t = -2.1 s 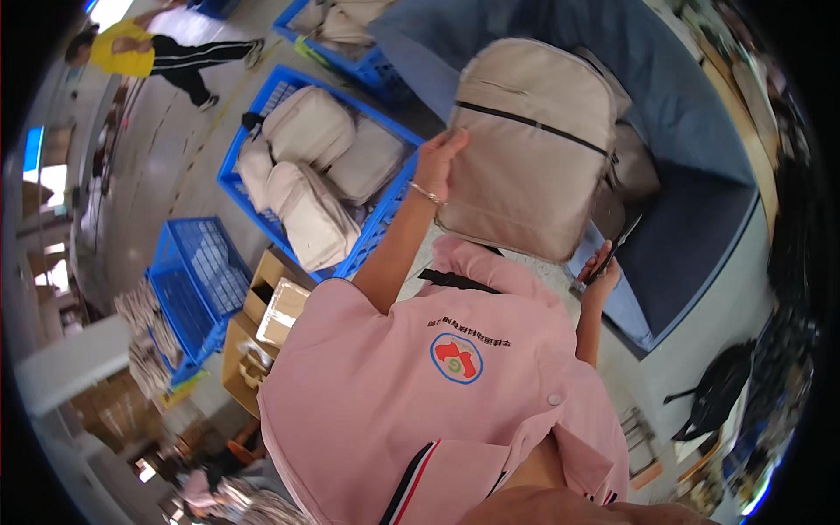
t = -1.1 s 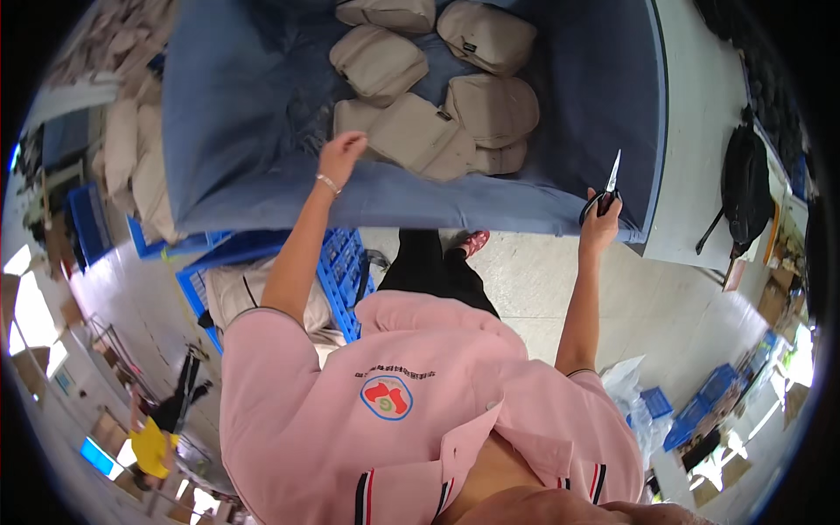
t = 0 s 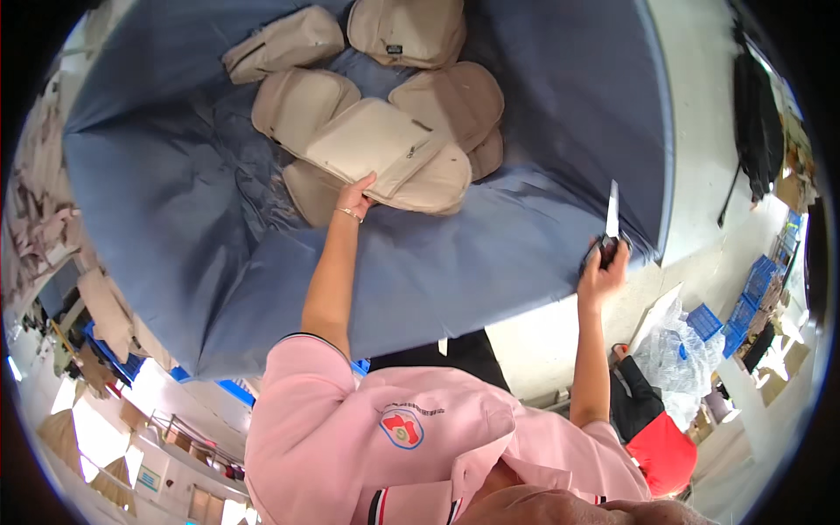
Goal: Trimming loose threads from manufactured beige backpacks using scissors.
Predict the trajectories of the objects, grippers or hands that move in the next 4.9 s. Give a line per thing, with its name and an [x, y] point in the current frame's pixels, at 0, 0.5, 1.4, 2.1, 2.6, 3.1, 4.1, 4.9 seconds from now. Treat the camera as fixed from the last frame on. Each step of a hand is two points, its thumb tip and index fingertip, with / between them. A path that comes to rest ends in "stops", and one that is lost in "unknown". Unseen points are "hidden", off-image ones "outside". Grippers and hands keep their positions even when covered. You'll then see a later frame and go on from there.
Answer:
black-handled scissors: [610, 234] [634, 284] [586, 308] [587, 300] [615, 309] [589, 297] [571, 310] [567, 300]
beige backpack with black label: [388, 155] [509, 265] [531, 274] [532, 274] [500, 345] [485, 319] [491, 327] [487, 319]
left hand: [374, 175]/[370, 173] [402, 328]/[404, 286] [468, 303]/[471, 279] [474, 300]/[463, 269] [473, 352]/[483, 312] [535, 270]/[541, 242] [565, 265]/[551, 236] [561, 269]/[553, 250]
right hand: [597, 246]/[616, 238] [628, 287]/[622, 277] [580, 322]/[580, 310] [583, 297]/[577, 299] [605, 312]/[598, 310] [573, 307]/[577, 302] [560, 329]/[580, 313] [558, 317]/[578, 304]

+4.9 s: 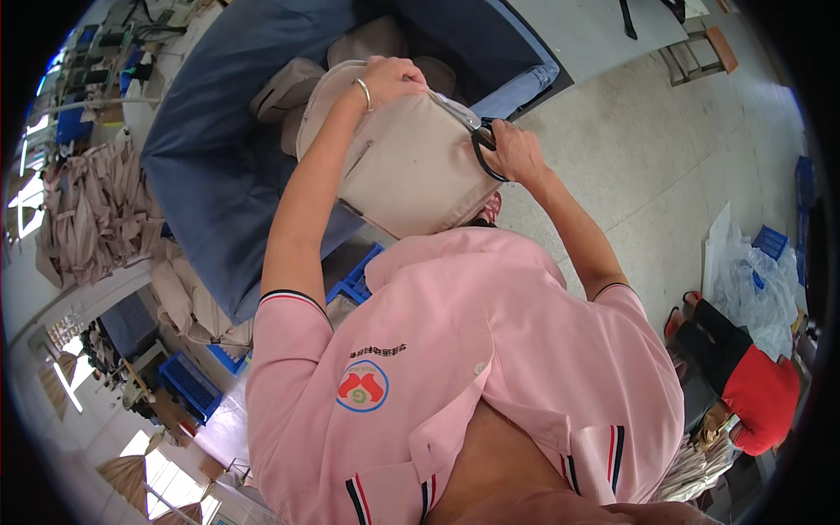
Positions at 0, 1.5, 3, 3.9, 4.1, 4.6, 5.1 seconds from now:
black-handled scissors: [476, 129] [484, 133] [483, 139] [422, 122] [444, 110] [492, 73] [510, 92]
beige backpack with black label: [407, 157] [401, 157] [352, 201] [287, 438] [298, 402] [259, 351] hidden
left hand: [423, 90]/[418, 86] [443, 84]/[443, 86] [337, 216]/[327, 211] [305, 455]/[310, 457] [304, 410]/[300, 418] [269, 206]/[266, 205] [415, 145]/[414, 151]
right hand: [476, 144]/[499, 135] [474, 149]/[505, 141] [473, 141]/[480, 153] [412, 125]/[427, 130] [430, 112]/[446, 121] [482, 87]/[496, 81] [505, 108]/[517, 89]

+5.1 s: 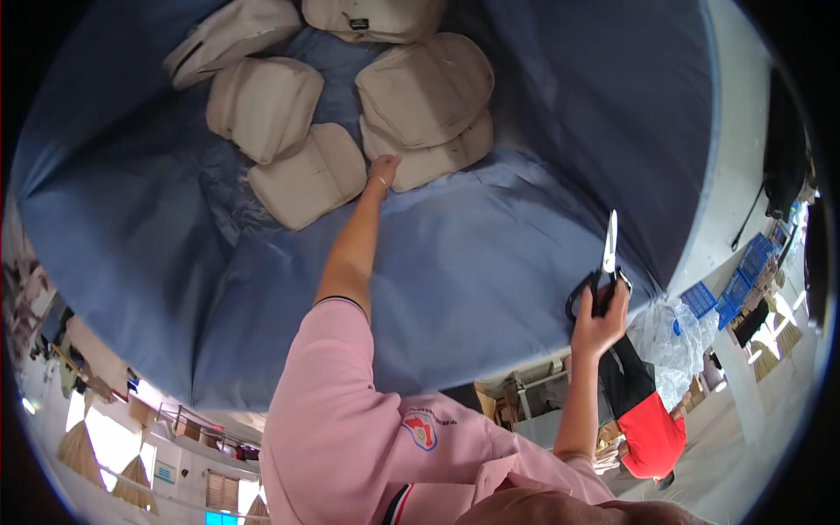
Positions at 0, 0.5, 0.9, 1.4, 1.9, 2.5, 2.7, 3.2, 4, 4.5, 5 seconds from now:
black-handled scissors: [606, 269] [610, 296] [606, 266] [654, 355] [606, 325] [618, 306] [636, 327] [583, 350] [580, 338] [584, 333] [576, 323]
beige backpack with black label: [424, 89] [425, 81] [437, 118] [581, 426] [565, 367] [554, 326] [529, 316] [517, 323] [520, 327] [522, 330] [525, 348]
left hand: [399, 157]/[392, 158] [408, 120]/[403, 122] [353, 144]/[327, 112] [473, 422]/[492, 419] [477, 393]/[466, 383] [465, 305]/[429, 282] [431, 322]/[405, 308] [413, 326]/[394, 314] [418, 332]/[395, 319] [419, 334]/[396, 322] [398, 356]/[395, 346]
right hand: [589, 291]/[616, 277] [586, 309]/[617, 296] [587, 277]/[615, 269] [659, 353]/[644, 342] [586, 335]/[593, 326] [605, 312]/[611, 310] [618, 326]/[624, 319] [564, 368]/[578, 351] [565, 353]/[576, 341] [562, 350]/[582, 336] [561, 333]/[568, 326]

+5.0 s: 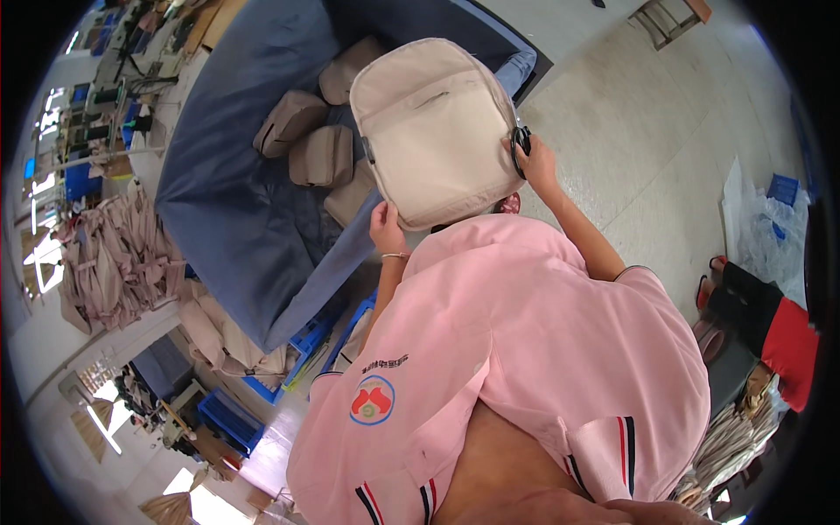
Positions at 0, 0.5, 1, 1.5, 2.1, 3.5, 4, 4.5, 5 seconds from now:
black-handled scissors: [518, 136] [532, 79] [447, 132] [446, 127] [439, 136] [432, 138] [441, 135] [477, 135] [498, 139]
beige backpack with black label: [437, 133] [398, 123] [372, 173] [378, 164] [371, 168] [369, 170] [372, 161] [375, 163] [358, 213]
left hand: [390, 202]/[391, 202] [328, 171]/[324, 168] [340, 114]/[340, 109] [369, 106]/[369, 104] [364, 110]/[364, 107] [364, 113]/[362, 109] [311, 96]/[319, 94] [298, 151]/[312, 155] [299, 270]/[300, 265]
right hand: [504, 144]/[527, 152] [520, 97]/[526, 86] [448, 147]/[456, 135] [439, 146]/[458, 134] [436, 152]/[456, 135] [427, 156]/[452, 143] [432, 152]/[457, 144] [467, 135]/[470, 155] [488, 131]/[488, 151]

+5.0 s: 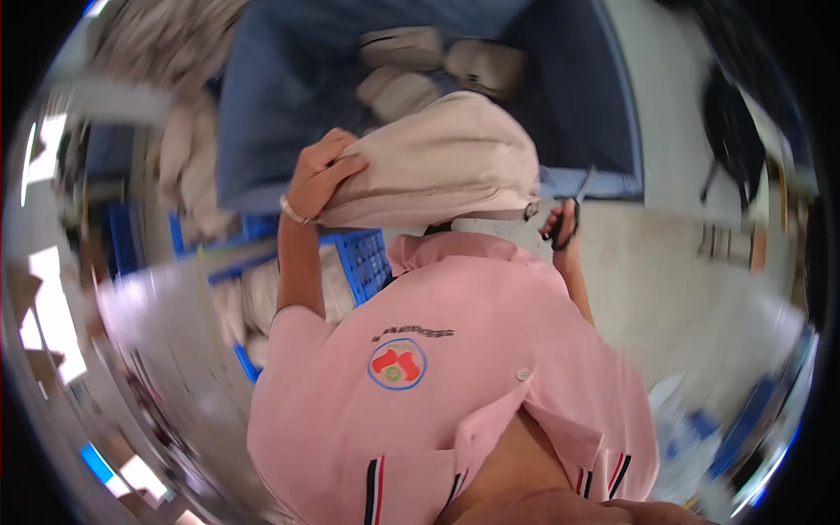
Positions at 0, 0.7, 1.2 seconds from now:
black-handled scissors: [570, 214] [523, 156] [553, 177]
beige backpack with black label: [433, 164] [233, 333] [266, 347]
left hand: [363, 161]/[364, 157] [235, 406]/[231, 390] [336, 336]/[327, 334]
right hand: [571, 203]/[554, 214] [513, 148]/[512, 165] [541, 168]/[541, 179]

